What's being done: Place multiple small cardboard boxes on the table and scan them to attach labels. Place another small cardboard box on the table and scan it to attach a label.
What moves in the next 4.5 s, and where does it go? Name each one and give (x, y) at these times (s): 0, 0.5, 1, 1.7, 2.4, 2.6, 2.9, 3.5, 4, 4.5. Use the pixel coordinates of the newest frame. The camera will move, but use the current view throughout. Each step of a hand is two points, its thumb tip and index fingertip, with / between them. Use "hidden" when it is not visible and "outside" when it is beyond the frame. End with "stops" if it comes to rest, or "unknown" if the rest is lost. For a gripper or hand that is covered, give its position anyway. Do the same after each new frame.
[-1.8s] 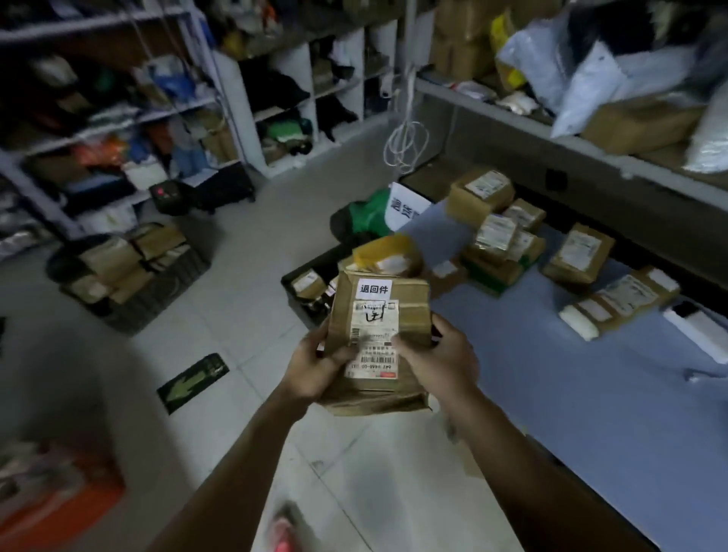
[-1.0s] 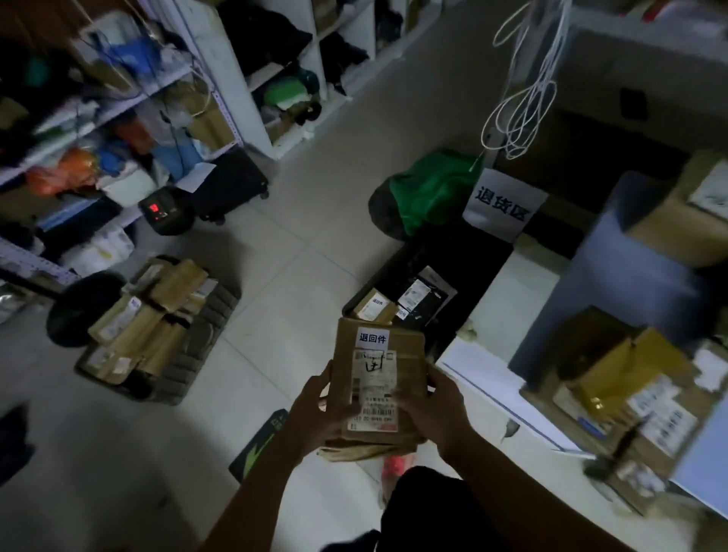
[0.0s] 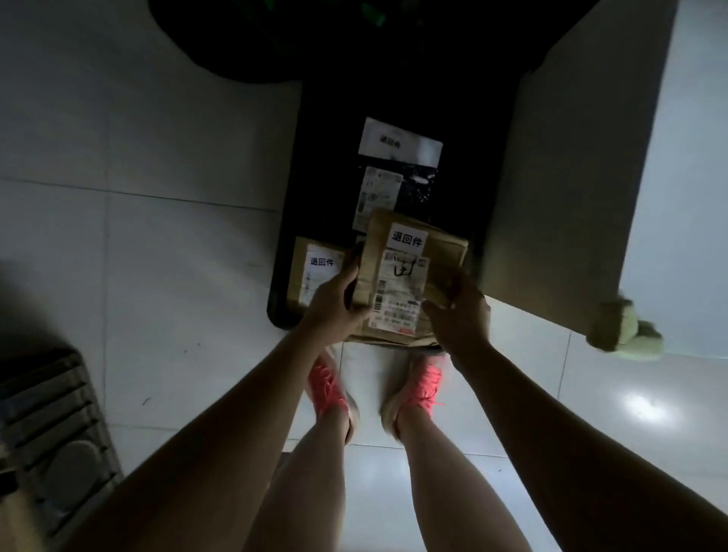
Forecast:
flat brown cardboard box with return sticker: (407, 279) (412, 282) (425, 300) (425, 300) (425, 300) (425, 300) (425, 300) (425, 300) hidden hidden
left hand: (372, 313)/(368, 272) (357, 294)/(353, 246) unknown
right hand: (427, 305)/(443, 276) (430, 320)/(451, 280) unknown

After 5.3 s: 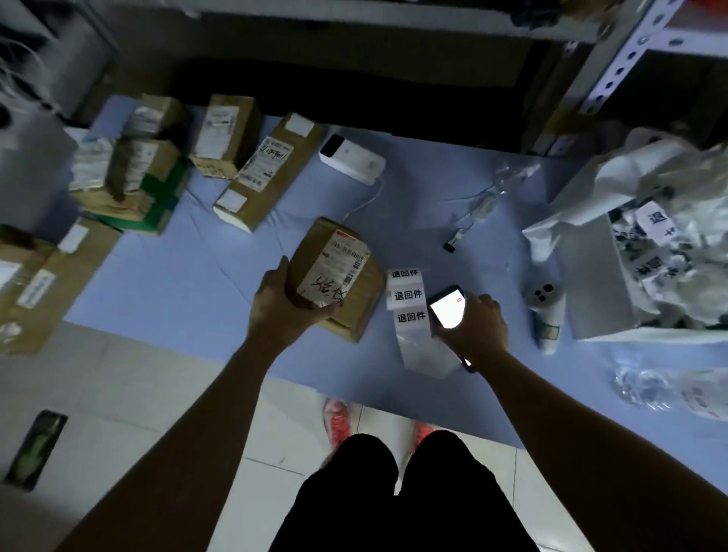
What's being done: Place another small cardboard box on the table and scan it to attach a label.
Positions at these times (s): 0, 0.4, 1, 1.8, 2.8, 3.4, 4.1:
cube-like cardboard box with handwritten shipping label: (336, 277) (339, 276) (338, 276) (342, 263) (335, 260) stops
black handheld scanner with lit screen: (457, 322) (426, 275) (405, 302) (429, 313) (471, 334) (483, 336) (483, 336)
roll strip of white return labels: (412, 319) (412, 319) (412, 319) (412, 319) (412, 319) (410, 298) (423, 299)
left hand: (337, 307)/(288, 259) (346, 309)/(298, 273) (347, 307)/(299, 278) (350, 293)/(300, 263) (407, 331)/(397, 310) (406, 336)/(412, 321) (425, 300)/(430, 299)
right hand: (431, 328)/(461, 306) (397, 277)/(423, 261) (375, 313)/(406, 270) (394, 323)/(427, 274) (446, 329)/(480, 307) (419, 313)/(433, 268) (433, 306)/(443, 259)

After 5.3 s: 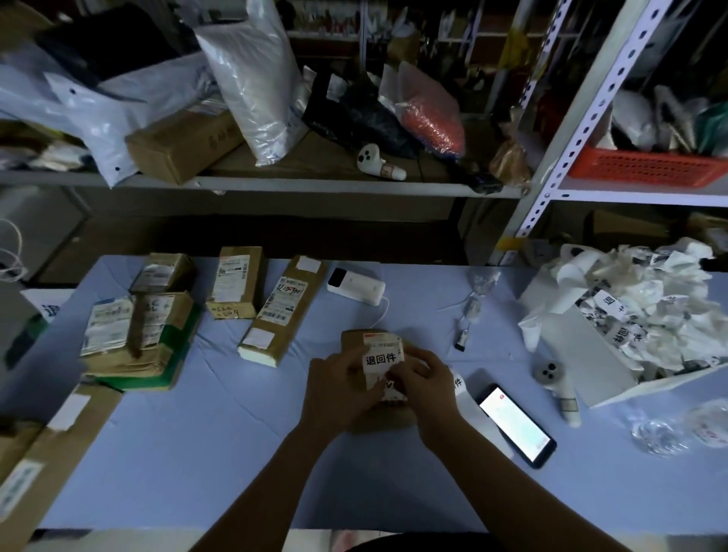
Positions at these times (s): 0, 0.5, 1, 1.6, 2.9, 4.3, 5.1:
cube-like cardboard box with handwritten shipping label: (377, 381) (379, 372) (381, 373) (384, 374) outside outside (21, 423)
white return sticker: (382, 357) (374, 376) (370, 380) (367, 379) outside outside outside
left hand: (385, 378)/(372, 351) (360, 363)/(359, 361) (359, 376)/(357, 371) (364, 392)/(350, 363) outside outside outside
right hand: (394, 368)/(401, 352) (381, 374)/(384, 377) (379, 378)/(387, 368) (413, 395)/(439, 366) outside outside outside

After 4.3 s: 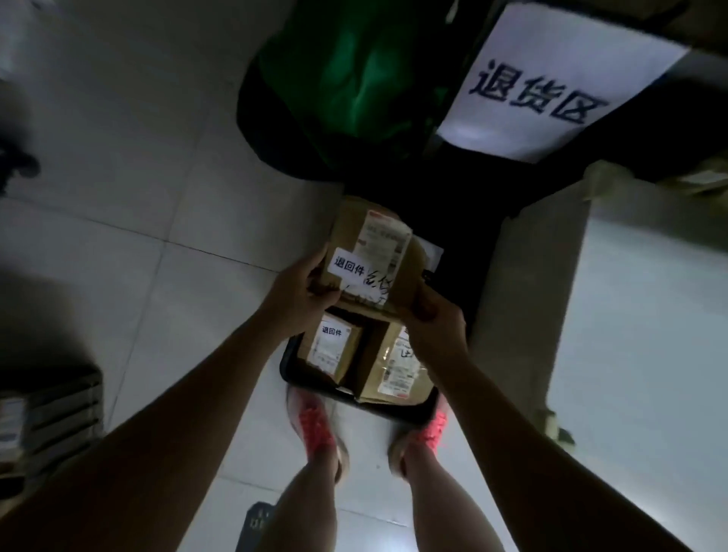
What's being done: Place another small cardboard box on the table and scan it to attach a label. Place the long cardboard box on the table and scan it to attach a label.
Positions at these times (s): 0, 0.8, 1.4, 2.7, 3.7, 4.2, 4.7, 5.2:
left hand: (335, 298)/(334, 242) (358, 259)/(364, 202) unknown
right hand: (394, 306)/(401, 280) (435, 294)/(439, 252) unknown

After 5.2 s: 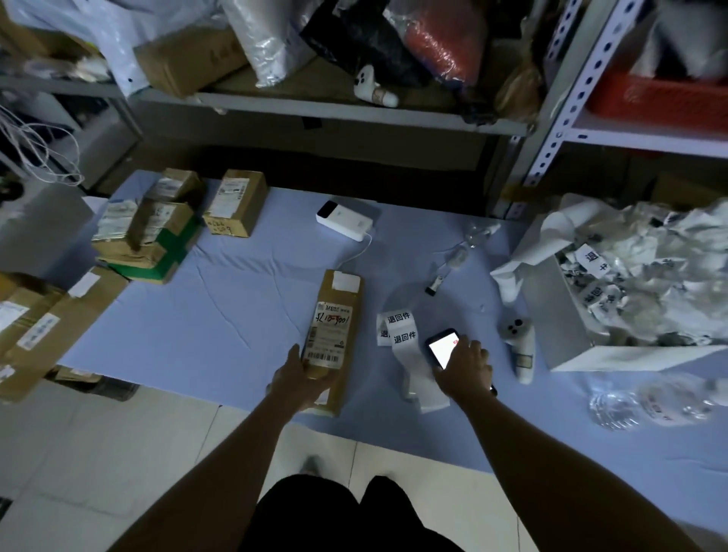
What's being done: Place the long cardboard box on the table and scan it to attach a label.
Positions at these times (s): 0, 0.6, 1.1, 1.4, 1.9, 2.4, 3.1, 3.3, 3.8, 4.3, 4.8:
long narrow cardboard box: (331, 340) (325, 333) (316, 328) (309, 322) (315, 327) (329, 331) stops
black handheld scanner with lit screen: (457, 362) (430, 328) (394, 354) (394, 356) (425, 361) (464, 382) stops
roll strip of white return labels: (409, 355) (409, 355) (409, 355) (409, 355) (409, 355) (409, 355) (403, 351) (384, 349) (368, 319) (346, 326) (356, 337)
left hand: (343, 372)/(301, 345) (330, 369)/(304, 331) (309, 358)/(292, 321) (301, 351)/(282, 317) (311, 352)/(302, 329) (325, 352)/(307, 335) (347, 342)/(338, 319) (357, 334)/(360, 318) (377, 308)/(382, 306) (361, 309)/(366, 300) (364, 318)/(370, 317)
right hand: (435, 365)/(463, 342) (406, 326)/(435, 301) (371, 369)/(388, 318) (367, 377)/(379, 317) (396, 364)/(422, 325) (440, 376)/(472, 353) (400, 355)/(414, 324) (393, 349)/(402, 324) (380, 319)/(396, 293) (368, 326)/(370, 294) (364, 328)/(374, 303)

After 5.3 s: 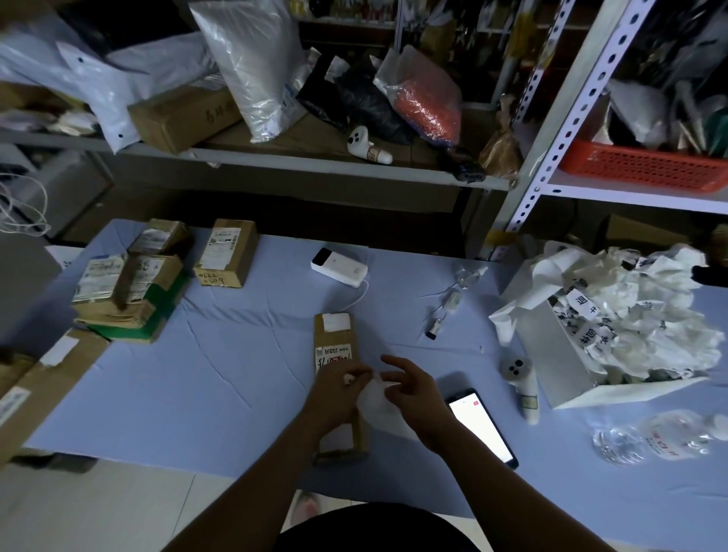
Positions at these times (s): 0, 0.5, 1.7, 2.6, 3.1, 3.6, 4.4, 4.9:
long narrow cardboard box: (338, 385) (338, 385) (338, 385) (339, 390) (341, 391) (304, 413) outside outside
roll strip of white return labels: (381, 405) (387, 411) (460, 422) (425, 404) (425, 404) (425, 404) hidden hidden
white return sticker: hidden hidden (374, 372) (334, 340) (335, 339) (302, 358) outside outside
left hand: (368, 374)/(374, 371) (374, 380)/(376, 374) (380, 401)/(361, 371) (322, 330)/(325, 335) (318, 340)/(324, 334) (287, 392)/(288, 373) outside outside
right hand: (389, 392)/(382, 359) (394, 399)/(386, 362) (384, 370)/(393, 352) (343, 337)/(343, 333) (351, 340)/(350, 335) (317, 383)/(314, 372) outside outside

